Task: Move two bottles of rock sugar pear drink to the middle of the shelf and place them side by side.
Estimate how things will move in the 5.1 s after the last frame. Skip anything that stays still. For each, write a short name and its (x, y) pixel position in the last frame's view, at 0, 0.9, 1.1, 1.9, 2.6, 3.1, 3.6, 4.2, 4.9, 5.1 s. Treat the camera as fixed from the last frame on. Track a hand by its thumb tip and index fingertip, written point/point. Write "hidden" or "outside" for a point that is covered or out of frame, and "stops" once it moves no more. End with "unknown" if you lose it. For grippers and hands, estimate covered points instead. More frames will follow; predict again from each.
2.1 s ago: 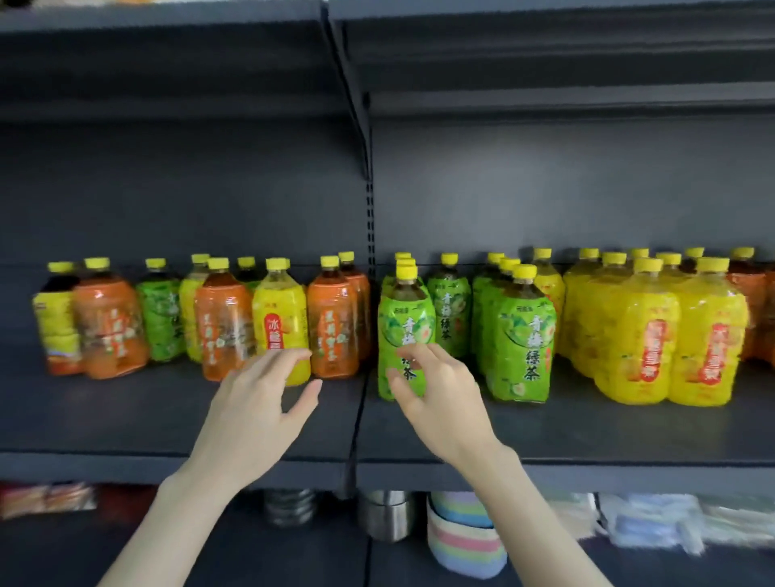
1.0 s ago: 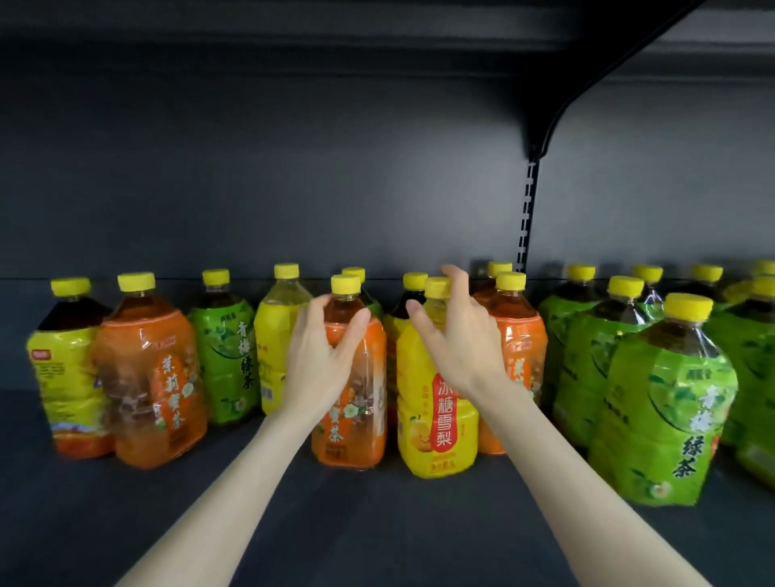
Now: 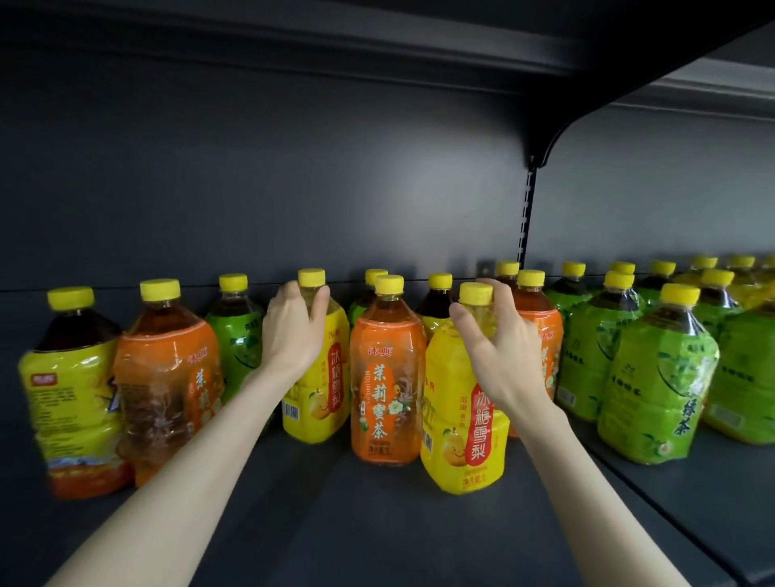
yellow rock sugar pear drink bottle: (465, 397) (456, 436) (458, 436) outside outside outside outside outside outside outside
yellow rock sugar pear drink bottle: (315, 363) (338, 457) (339, 458) outside outside outside outside outside outside outside
left hand: (320, 285)/(302, 291) (374, 445)/(314, 383) (365, 442)/(315, 386) outside outside outside outside outside outside outside
right hand: (453, 300)/(477, 276) (462, 414)/(456, 381) (466, 411)/(458, 386) outside outside outside outside outside outside outside

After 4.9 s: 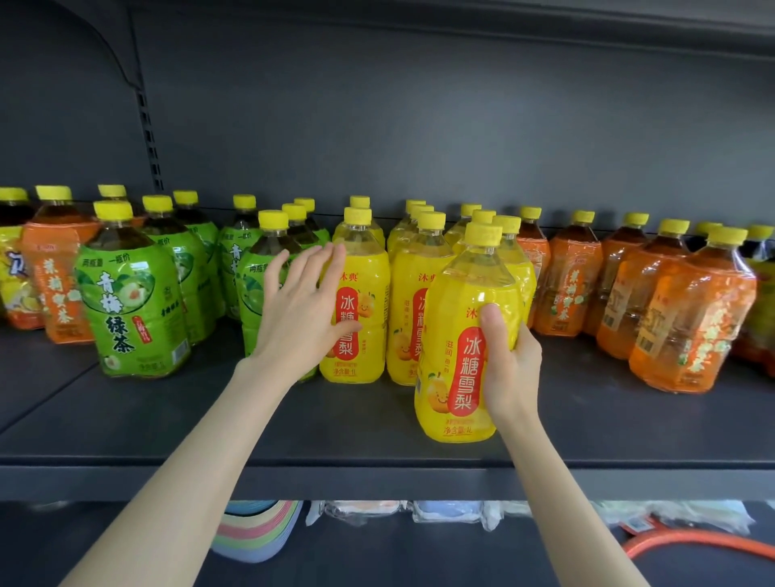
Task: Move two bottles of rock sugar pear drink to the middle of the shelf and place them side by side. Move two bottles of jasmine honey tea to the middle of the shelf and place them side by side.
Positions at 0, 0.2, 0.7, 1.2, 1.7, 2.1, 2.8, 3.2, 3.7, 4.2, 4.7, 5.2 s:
yellow rock sugar pear drink bottle: (466, 343) (465, 344) (453, 345) (364, 335) (361, 322) (357, 308) (356, 305) (355, 303) stops
yellow rock sugar pear drink bottle: (355, 303) (356, 294) (353, 230) (353, 230) (353, 230) (353, 230) (353, 230) (353, 230) hidden hidden hidden hidden
left hand: (360, 328)/(333, 247) (364, 315)/(337, 240) (371, 288)/(353, 261) (355, 301)/(330, 246) (384, 309)/(360, 253) (383, 300)/(354, 249) (356, 347)/(358, 250) (379, 317)/(363, 230) (225, 256)/(221, 233) outside outside outside
right hand: (484, 308)/(478, 297) (484, 307)/(476, 295) (476, 304)/(483, 288) (386, 311)/(393, 296) (412, 299)/(434, 247) (414, 299)/(436, 247) (412, 304)/(436, 248) (411, 308)/(433, 249) (333, 248)/(346, 232) outside outside (25, 250)/(48, 195)

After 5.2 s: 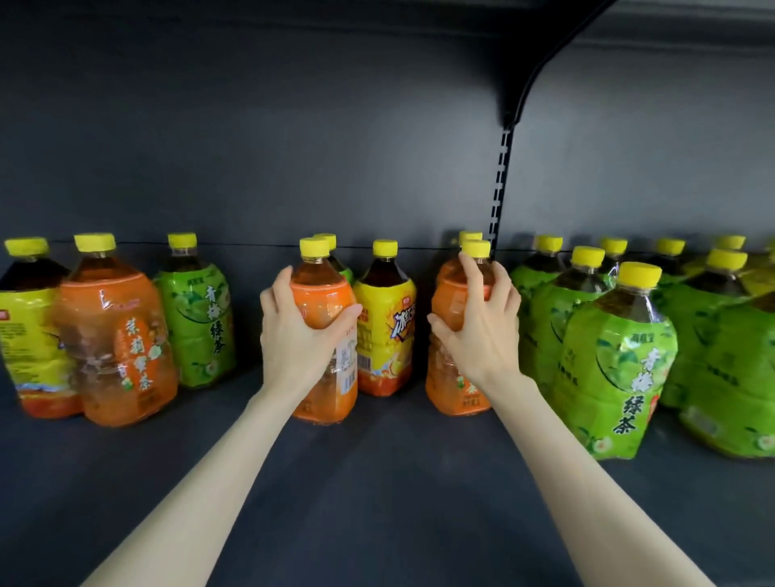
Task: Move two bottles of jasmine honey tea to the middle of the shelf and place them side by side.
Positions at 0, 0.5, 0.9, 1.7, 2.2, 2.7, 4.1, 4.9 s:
orange jasmine honey tea bottle: (322, 339) (304, 369) (288, 390) (404, 441) outside outside outside outside
orange jasmine honey tea bottle: (465, 335) (434, 372) (421, 397) (571, 468) hidden outside outside outside
left hand: (360, 306)/(293, 262) (339, 341)/(281, 276) (292, 386)/(271, 336) (404, 459)/(378, 370) unknown
right hand: (431, 313)/(466, 252) (386, 347)/(427, 266) (375, 395)/(481, 325) (576, 473)/(586, 424) unknown

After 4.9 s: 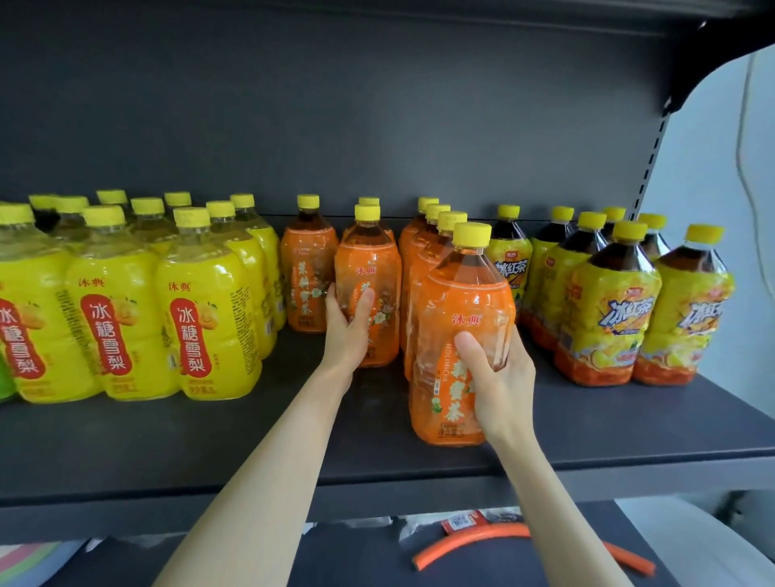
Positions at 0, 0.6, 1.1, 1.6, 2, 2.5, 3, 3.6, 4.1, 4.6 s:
orange jasmine honey tea bottle: (367, 290) (370, 285) (361, 242) (361, 242) (361, 242) (361, 242) (361, 242) hidden hidden hidden
orange jasmine honey tea bottle: (460, 343) (459, 342) (431, 347) (376, 339) (370, 316) (371, 309) (371, 309) (366, 311) (366, 311) hidden
left hand: (372, 286)/(333, 277) (371, 283)/(337, 273) (357, 317)/(370, 303) (392, 320)/(344, 293) (377, 304)/(343, 279) (377, 300)/(344, 275) (381, 298)/(342, 281) (251, 334)/(247, 332) outside outside
right hand: (458, 335)/(468, 312) (457, 338)/(469, 309) (461, 329)/(460, 319) (450, 311)/(465, 281) (427, 312)/(474, 278) (427, 313)/(474, 278) (425, 307)/(482, 273) (370, 335)/(377, 314) outside outside

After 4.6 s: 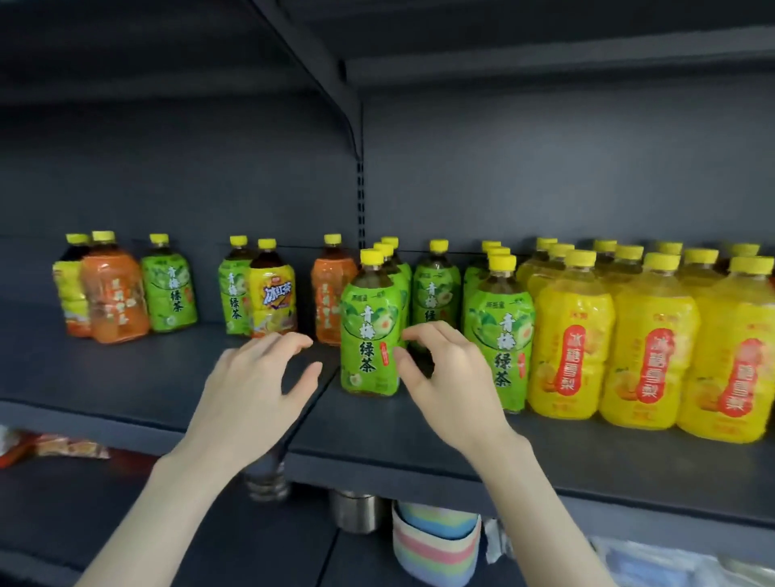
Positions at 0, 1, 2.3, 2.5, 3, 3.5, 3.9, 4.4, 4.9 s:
orange jasmine honey tea bottle: (333, 293) (328, 292) (252, 311) (227, 310) (210, 308) (196, 326) (191, 342) (426, 543) outside
orange jasmine honey tea bottle: (114, 292) (114, 292) (114, 292) (122, 293) (133, 295) (132, 318) (123, 328) (253, 461) (631, 491)
left hand: (318, 366)/(309, 353) (266, 288)/(252, 257) (152, 291)/(133, 273) (128, 285)/(85, 261) (114, 277)/(84, 253) (70, 297)/(93, 283) (58, 295)/(90, 299) (170, 411)/(261, 407) (604, 427)/(634, 408)
right hand: (397, 343)/(402, 329) (283, 274)/(308, 255) (192, 291)/(251, 258) (165, 288)/(223, 259) (144, 288)/(203, 256) (110, 306)/(192, 276) (85, 312)/(176, 290) (227, 512)/(409, 461) outside

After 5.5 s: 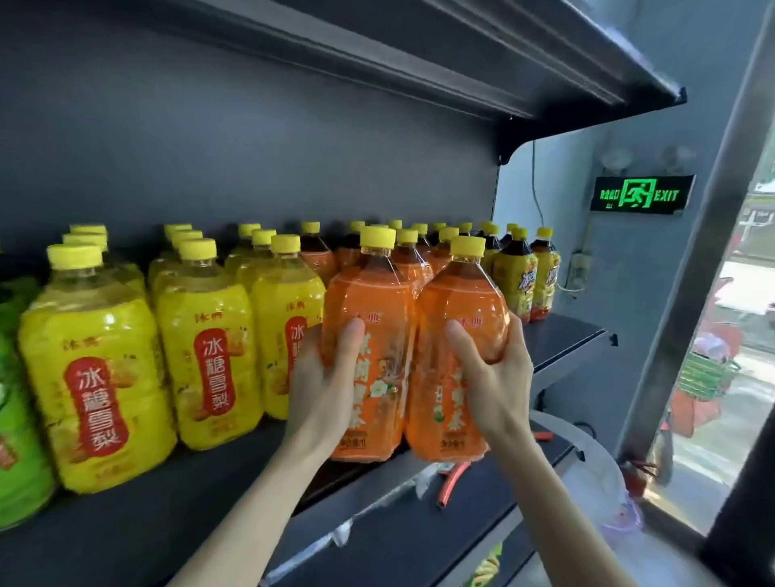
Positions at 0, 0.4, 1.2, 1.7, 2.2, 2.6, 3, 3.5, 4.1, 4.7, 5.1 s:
orange jasmine honey tea bottle: (457, 358) (468, 326) (459, 317) (465, 316) (432, 330) (415, 326) (396, 323) (370, 313) (369, 311) (382, 310) hidden
orange jasmine honey tea bottle: (367, 353) (414, 334) (391, 317) (365, 307) (389, 257) (389, 257) (389, 257) hidden hidden hidden hidden
left hand: (355, 321)/(354, 311) (409, 320)/(379, 309) (395, 329)/(371, 263) (363, 307)/(354, 248) (427, 298)/(411, 263) (425, 319)/(370, 267) (405, 326)/(366, 268) (370, 339)/(347, 269) (371, 337)/(346, 270) (380, 300)/(356, 276) (273, 312)/(248, 304)
right hand: (451, 329)/(476, 302) (470, 306)/(466, 283) (461, 306)/(456, 276) (466, 305)/(470, 277) (434, 306)/(417, 295) (444, 281)/(434, 256) (413, 291)/(418, 251) (411, 292)/(418, 252) (409, 293)/(416, 252) (417, 283)/(415, 253) (351, 280)/(343, 263)

